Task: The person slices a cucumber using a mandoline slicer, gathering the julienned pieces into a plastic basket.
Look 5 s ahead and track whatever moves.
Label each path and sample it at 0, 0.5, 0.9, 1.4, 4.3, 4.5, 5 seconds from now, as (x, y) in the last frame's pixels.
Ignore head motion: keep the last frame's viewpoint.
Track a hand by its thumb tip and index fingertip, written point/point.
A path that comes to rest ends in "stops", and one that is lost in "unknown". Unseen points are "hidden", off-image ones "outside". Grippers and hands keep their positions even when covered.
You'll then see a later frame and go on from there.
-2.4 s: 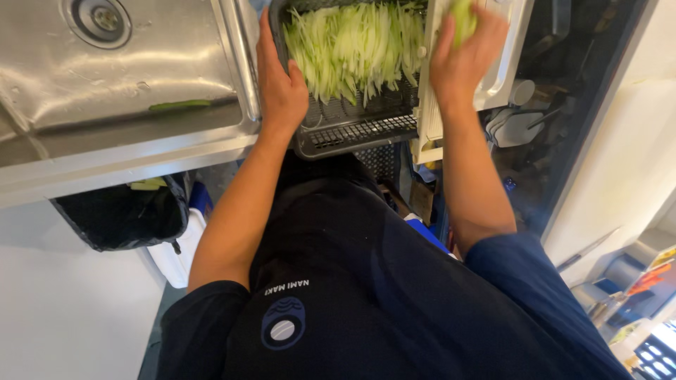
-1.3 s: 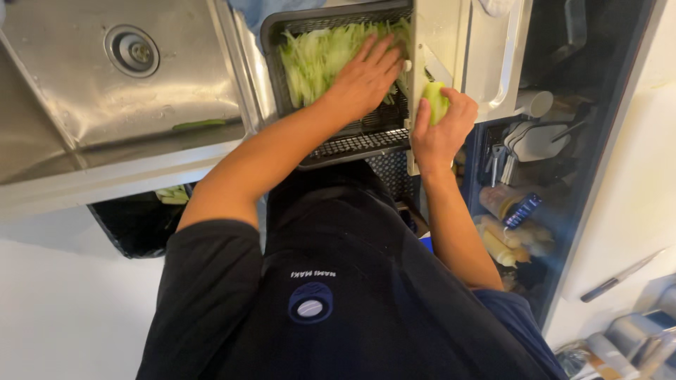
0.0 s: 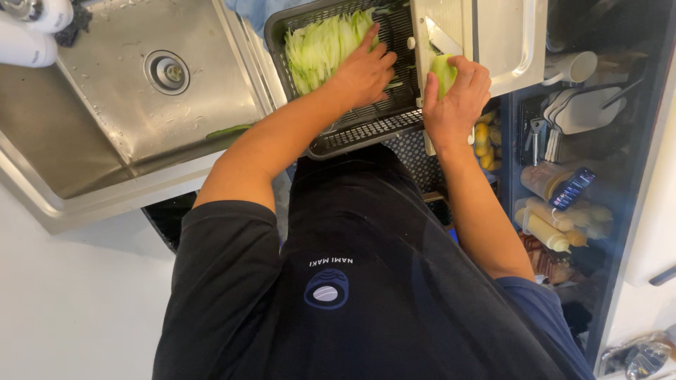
peeled cucumber piece: (444, 74) (438, 78) (440, 75) (459, 74) outside (460, 0) (478, 61)
left hand: (385, 101)/(385, 74) (359, 80)/(325, 35) (345, 72)/(317, 29) (276, 72)/(262, 34) (315, 78)/(320, 57) (378, 70)/(383, 55) (390, 37)/(396, 11)
right hand: (432, 78)/(453, 59) (426, 80)/(448, 62) (430, 76)/(453, 58) (489, 64)/(463, 48) outside outside (494, 43)/(489, 35)

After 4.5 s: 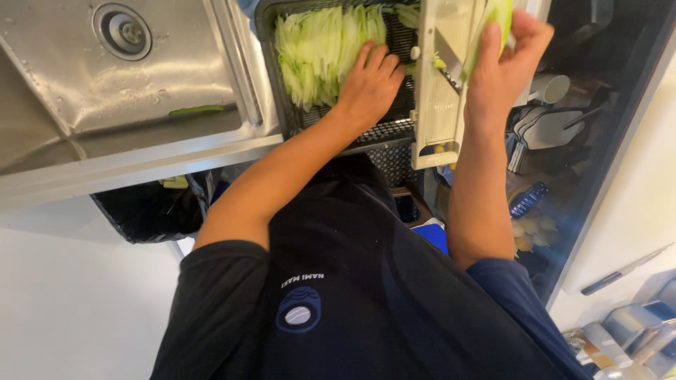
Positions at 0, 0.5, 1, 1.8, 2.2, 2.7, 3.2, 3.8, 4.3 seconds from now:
peeled cucumber piece: (492, 30) (494, 89) (492, 90) (495, 114) (480, 114) (480, 115) (486, 114) (472, 110) (462, 113)
pile of julienned cucumber: (325, 51) (321, 46) (341, 38) (367, 54) stops
left hand: (392, 80)/(399, 65) (402, 43)/(412, 17) (399, 57)/(408, 50) (453, 63)/(454, 50) (452, 67)/(456, 49) (449, 63)/(451, 46) (469, 56)/(468, 42) (210, 219)/(197, 216) (259, 161)/(253, 149)
right hand: (493, 26)/(514, 15) (514, 76)/(508, 66) (519, 77)/(499, 65) (520, 102)/(505, 90) (501, 101)/(484, 89) (501, 101)/(483, 91) (506, 100)/(488, 91) (493, 95)/(467, 88) (476, 104)/(469, 88)

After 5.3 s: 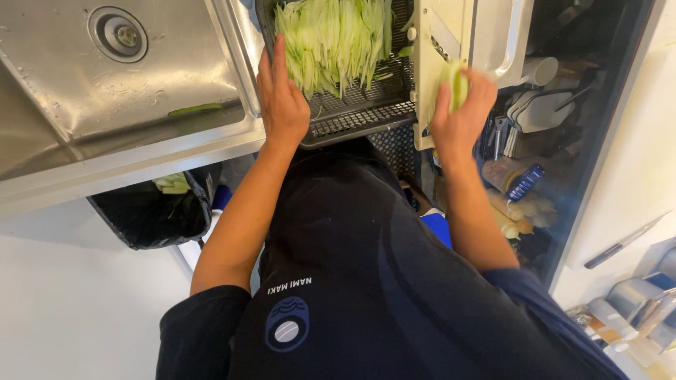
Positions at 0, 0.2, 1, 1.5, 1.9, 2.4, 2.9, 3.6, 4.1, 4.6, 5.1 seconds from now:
peeled cucumber piece: (455, 84) (448, 79) (449, 87) (450, 92) (456, 79) (466, 61) outside (461, 57) (462, 6) (436, 94) (146, 204)
left hand: (286, 84)/(279, 37) (285, 83)/(276, 37) (286, 82)/(278, 35) (284, 86)/(277, 37) (285, 87)/(277, 40) (278, 87)/(271, 38) (282, 85)/(273, 37) (281, 83)/(273, 34) (280, 83)/(272, 32) (290, 106)/(265, 70) (149, 219)/(140, 217)

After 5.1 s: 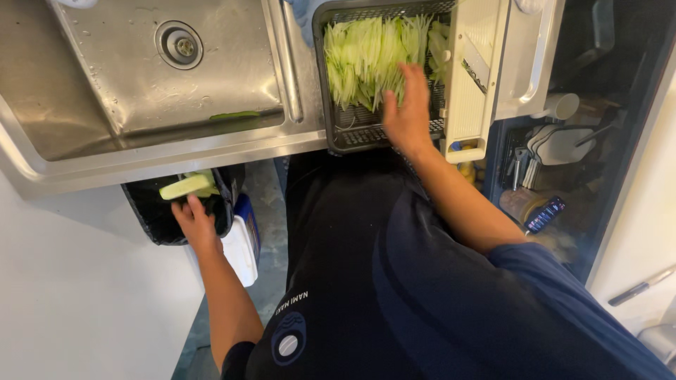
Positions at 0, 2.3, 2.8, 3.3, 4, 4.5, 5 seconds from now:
peeled cucumber piece: hidden hidden (544, 20) (474, 82) (471, 93) (479, 91) (507, 7)
left hand: (186, 201)/(177, 200) (294, 227)/(286, 219) (332, 94)/(306, 62) (328, 72)/(308, 26) (325, 68)/(307, 22) stops

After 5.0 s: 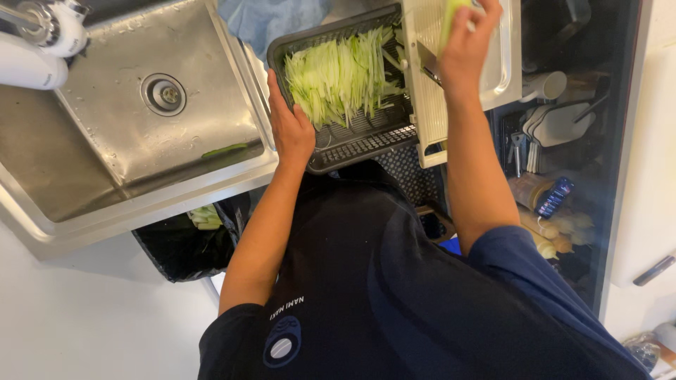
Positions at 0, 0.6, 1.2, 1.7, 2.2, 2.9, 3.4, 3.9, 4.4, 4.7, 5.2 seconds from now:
peeled cucumber piece: (456, 15) (441, 112) (440, 121) (439, 101) (448, 28) (442, 15) (451, 24) (454, 59) (444, 26) (446, 112) (452, 98)
right hand: (462, 6)/outside (434, 108)/(456, 89) (433, 110)/(450, 97) (429, 95)/(447, 83) (436, 31)/(454, 19) (441, 3)/outside (440, 19)/outside (448, 59)/(465, 42) (434, 18)/(454, 1) (440, 105)/(452, 97) (442, 93)/(456, 84)

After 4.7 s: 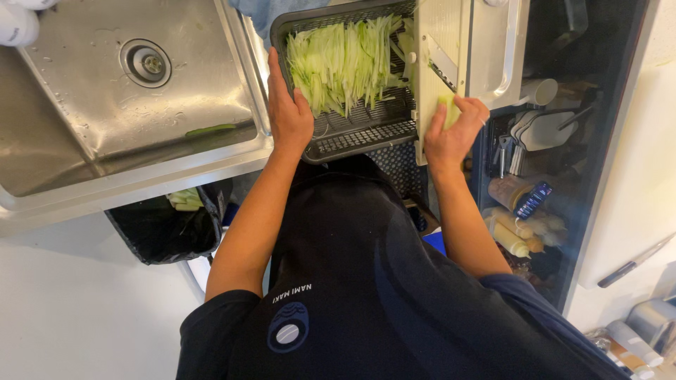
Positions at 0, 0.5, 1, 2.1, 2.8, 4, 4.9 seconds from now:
peeled cucumber piece: (449, 111) (457, 96) (451, 8) (468, 16) (474, 75) (263, 277) hidden
left hand: (295, 90)/(272, 49) (297, 89)/(274, 47) (297, 89)/(272, 46) (300, 91)/(275, 49) (303, 86)/(277, 44) (254, 280)/(252, 265) (324, 268)/(305, 261)
right hand: (444, 103)/(458, 96) (448, 91)/(463, 83) outside (457, 5)/outside (464, 70)/(476, 65) (270, 268)/(266, 263) (334, 195)/(322, 198)

